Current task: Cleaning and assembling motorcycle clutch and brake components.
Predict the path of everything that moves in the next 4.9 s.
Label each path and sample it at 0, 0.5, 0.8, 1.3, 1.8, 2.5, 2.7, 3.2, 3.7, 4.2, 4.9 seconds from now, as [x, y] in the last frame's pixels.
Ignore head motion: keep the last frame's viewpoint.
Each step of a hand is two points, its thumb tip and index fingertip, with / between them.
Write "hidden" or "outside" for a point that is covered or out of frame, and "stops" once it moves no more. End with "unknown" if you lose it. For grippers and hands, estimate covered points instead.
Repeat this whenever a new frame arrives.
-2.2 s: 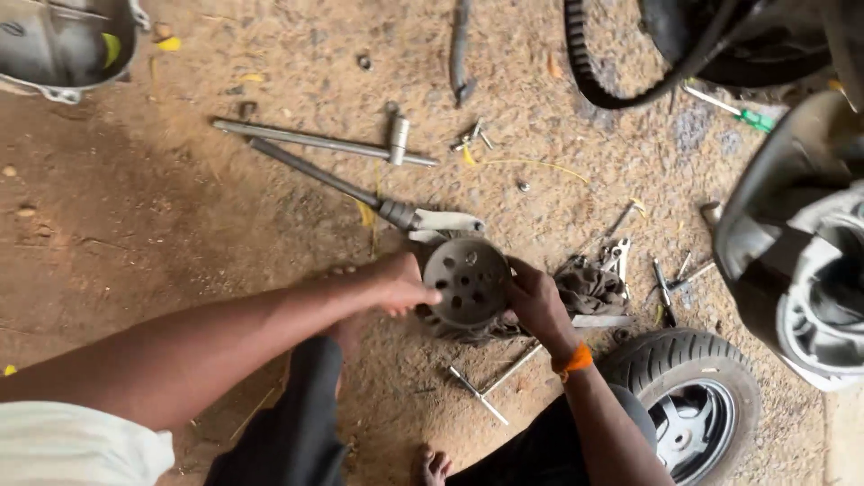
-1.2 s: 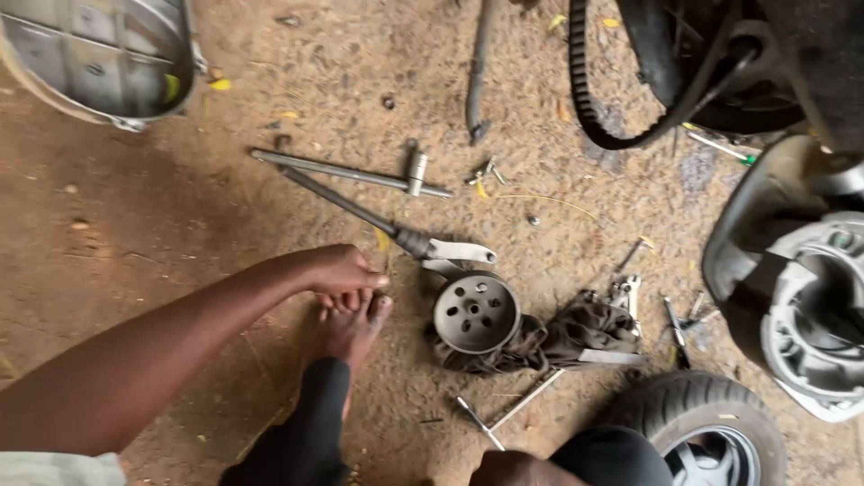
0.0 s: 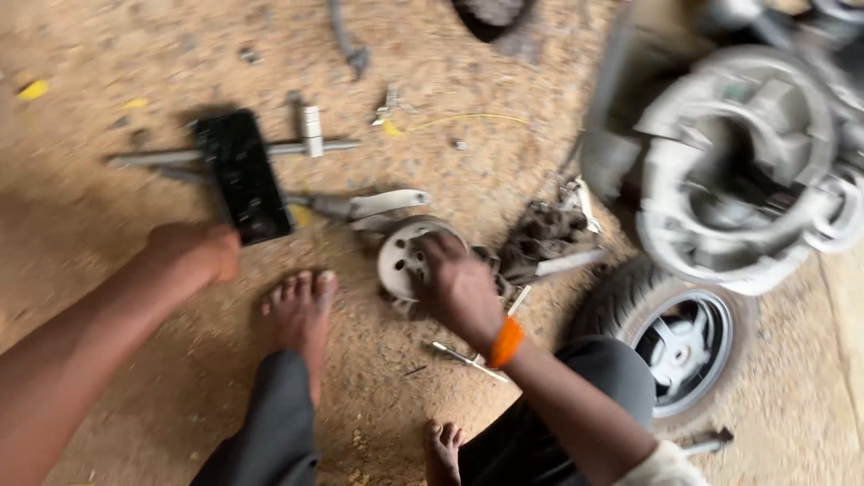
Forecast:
round metal clutch bell with holes: [420, 259] [483, 244] [523, 221] [697, 266] [807, 233] [826, 207] [843, 226] [769, 208] [726, 188] [776, 210] [784, 240]
black smartphone: [243, 175] [532, 181] stops
brown rag with a blue stripe: [543, 236] [543, 236] [543, 236] [572, 179] [760, 207] [717, 183] [722, 168] [680, 233] [748, 245] [758, 218] [711, 232]
left hand: [237, 265]/[228, 266] [430, 163]/[423, 201] [463, 170]/[462, 192] [616, 264]/[545, 183] [719, 158]/[659, 150] [726, 133]/[682, 133] [751, 187]/[710, 114] [737, 160]/[680, 135] [712, 72]/[678, 127] [728, 125]/[685, 154] [741, 211]/[680, 143]
right hand: [402, 271]/[410, 239] [468, 215]/[465, 196] [467, 200]/[463, 170] [591, 176]/[577, 166] [801, 219]/[785, 191] [672, 198]/[692, 148] [677, 192]/[689, 158] [672, 189]/[640, 189] [681, 257]/[701, 214] [700, 235]/[722, 206] [656, 212]/[681, 175]

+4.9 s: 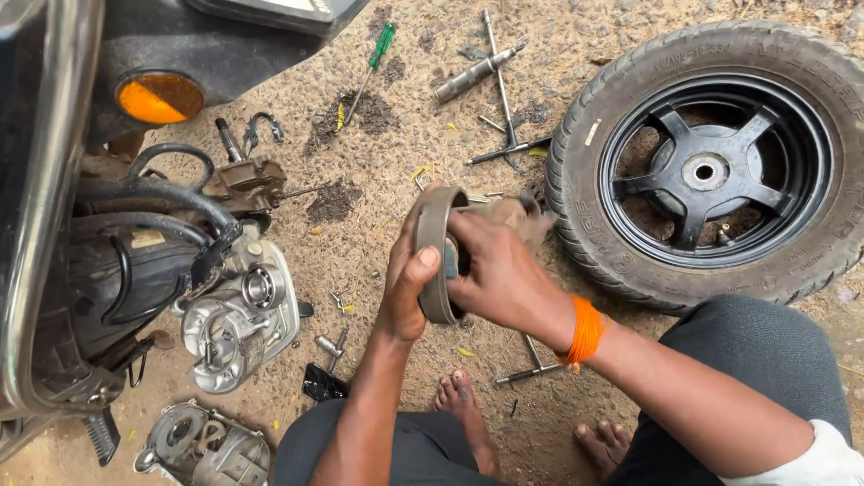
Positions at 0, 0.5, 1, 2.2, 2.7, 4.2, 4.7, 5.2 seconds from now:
round metal clutch bell with holes: [441, 255] [435, 263] [448, 248] [465, 243] [448, 241] [429, 250] [449, 244] [440, 234]
brown rag with a blue stripe: [502, 223] [482, 212] [474, 248] [492, 242] [485, 162] [506, 182] [489, 180] [505, 233]
left hand: [426, 252]/[436, 189] [415, 225]/[461, 227] [451, 255]/[445, 174] [470, 249]/[473, 168] [409, 190]/[462, 190] [381, 227]/[444, 179] [426, 227]/[468, 210] [438, 230]/[431, 167]
right hand: [441, 268]/[436, 224] [453, 303]/[439, 276] [444, 257]/[436, 226] [456, 252]/[459, 223] [507, 215]/[491, 216] [488, 258]/[468, 251] [495, 236]/[474, 220] [501, 222]/[493, 195]

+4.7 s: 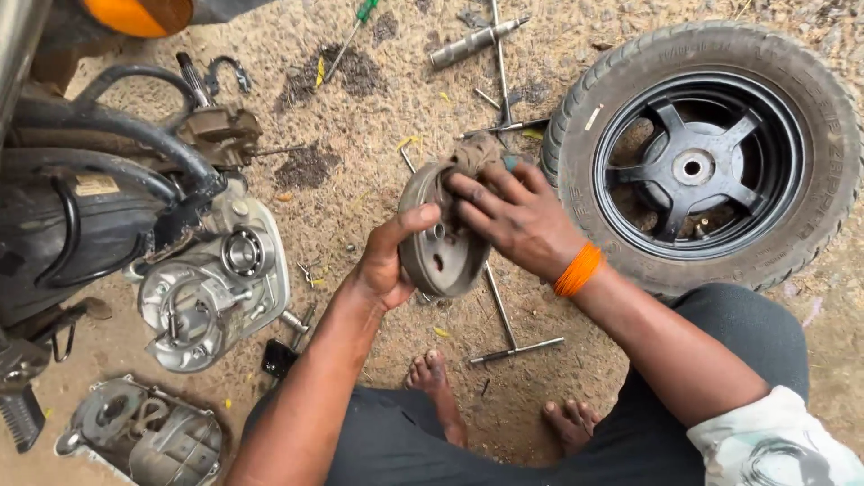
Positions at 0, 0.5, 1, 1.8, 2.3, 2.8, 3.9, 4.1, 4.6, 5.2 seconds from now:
round metal clutch bell with holes: [443, 229] [435, 218] [447, 216] [429, 212] [427, 222] [437, 212] [435, 222] [432, 218] [495, 243] [463, 232]
brown rag with a blue stripe: [483, 165] [498, 220] [480, 178] [486, 221] [468, 235] [534, 140] [488, 272] [541, 257] [546, 203] [484, 197]
left hand: [422, 209]/[461, 195] [437, 213]/[425, 146] [463, 240]/[433, 133] [431, 234]/[416, 122] [434, 230]/[418, 119] [404, 214]/[435, 137] [416, 206]/[416, 137] [408, 202]/[402, 132] [440, 202]/[457, 219] [420, 206]/[455, 251]
right hand: [486, 223]/[466, 205] [496, 208]/[487, 180] [461, 254]/[449, 225] [502, 208]/[513, 203] [455, 274]/[424, 249] [474, 226]/[458, 190] [476, 222]/[459, 218] [540, 168]/[514, 178] [532, 177]/[517, 196] [483, 237]/[459, 195]

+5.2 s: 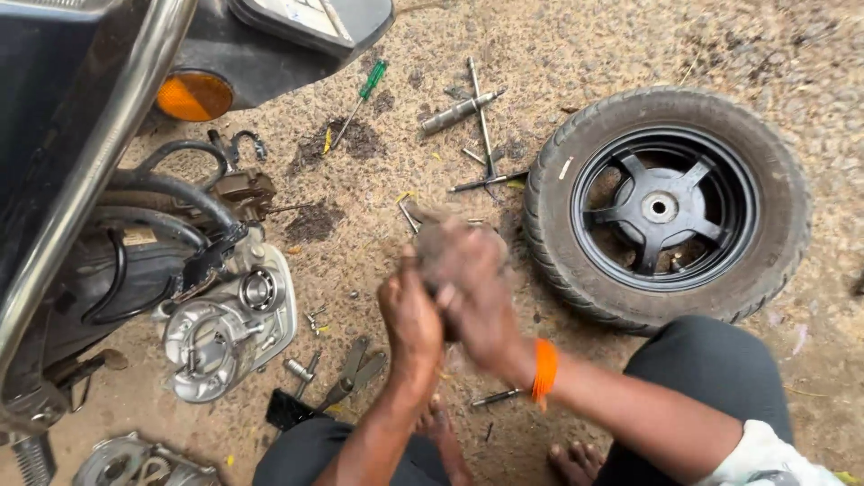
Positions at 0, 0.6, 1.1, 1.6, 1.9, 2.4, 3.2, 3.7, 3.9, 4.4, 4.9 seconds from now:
round metal clutch bell with holes: [443, 277] [451, 285] [440, 280] [430, 277] [454, 288] [443, 250] [404, 269] [396, 255] [399, 257] [396, 265] [430, 214]
brown rag with a blue stripe: [456, 243] [462, 231] [469, 254] [480, 293] [510, 312] [504, 243] [438, 268] [441, 338] [459, 406] [489, 412] [489, 412]
flat metal blade: [501, 265] [501, 265] [501, 265] [501, 265] [501, 265] [501, 265] [501, 265] [501, 265] [501, 265] [501, 265] [529, 266]
left hand: [403, 254]/[437, 294] [421, 269]/[442, 314] [412, 273]/[441, 312] [322, 246]/[383, 260] [451, 259]/[417, 255] [363, 227]/[403, 213] [381, 249]/[414, 236] [388, 265]/[381, 206] [386, 266]/[382, 206] [364, 264]/[394, 247] [377, 218]/[420, 200]
right hand: [456, 278]/[435, 242] [465, 239]/[437, 220] [459, 284]/[452, 234] [492, 224]/[455, 238] [460, 218]/[458, 260] [472, 233]/[457, 229] [459, 296]/[430, 262] [464, 318]/[454, 311] [476, 348]/[464, 340] [499, 273]/[505, 255] [491, 234]/[497, 239]

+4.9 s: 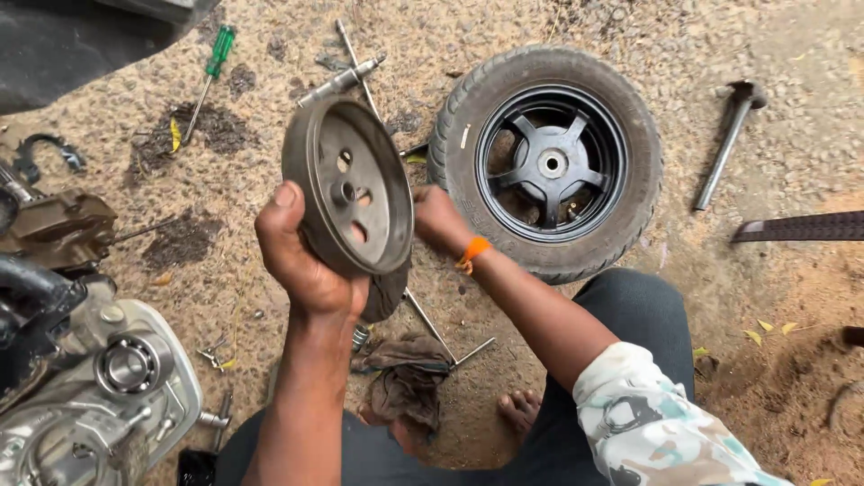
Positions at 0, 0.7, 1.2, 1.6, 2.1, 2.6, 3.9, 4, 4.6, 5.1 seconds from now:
round metal clutch bell with holes: [348, 189] [467, 194] [459, 202] [466, 190] [466, 189] [463, 187] [468, 200] [470, 197] [470, 198] [467, 184]
flat metal blade: [469, 222] [555, 226] [503, 228] [492, 211] [492, 232] [491, 253] [502, 276] [497, 261] [515, 321] [496, 301]
left hand: [283, 204]/[330, 174] [460, 186]/[466, 157] [494, 176]/[469, 160] [497, 167]/[472, 158] [491, 164]/[469, 156] [489, 162]/[469, 153] [496, 168]/[470, 158] [497, 168]/[473, 156] [499, 163]/[474, 154] [490, 176]/[469, 150]
right hand: [394, 206]/[400, 210] [556, 238]/[558, 236] [513, 237]/[511, 222] [495, 228]/[482, 211] [475, 237]/[470, 217] [484, 251]/[475, 230] [471, 241]/[469, 222] [473, 241]/[472, 224] [481, 286]/[467, 270] [488, 298]/[468, 282]

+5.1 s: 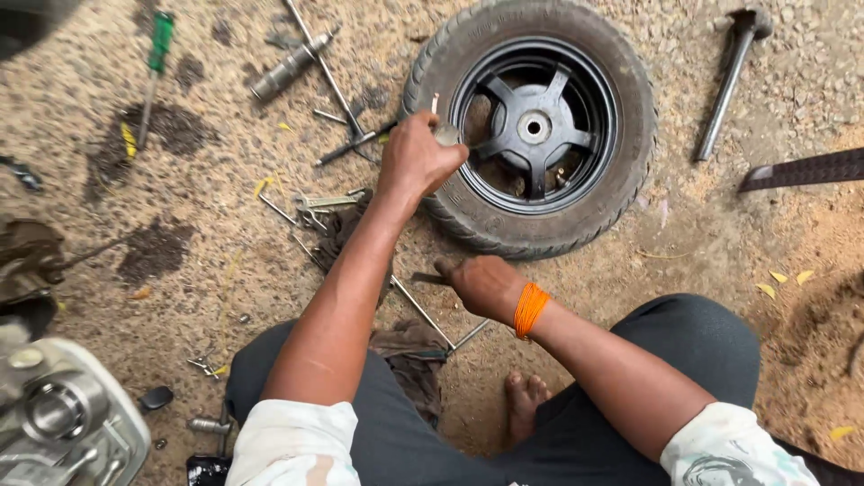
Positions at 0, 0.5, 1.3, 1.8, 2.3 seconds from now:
round metal clutch bell with holes: [433, 162] [432, 176] [434, 172] [433, 183] [387, 226]
flat metal blade: [473, 286] [487, 250] [470, 209] [511, 283] hidden
left hand: [457, 153]/[434, 123] [448, 156]/[431, 129] [462, 141]/[440, 143] [448, 149]/[433, 151] [361, 211]/[355, 211]
right hand: [465, 280]/[444, 264] [483, 258]/[476, 248] [466, 211]/[445, 184] [472, 264]/[470, 253] [470, 272]/[464, 268]

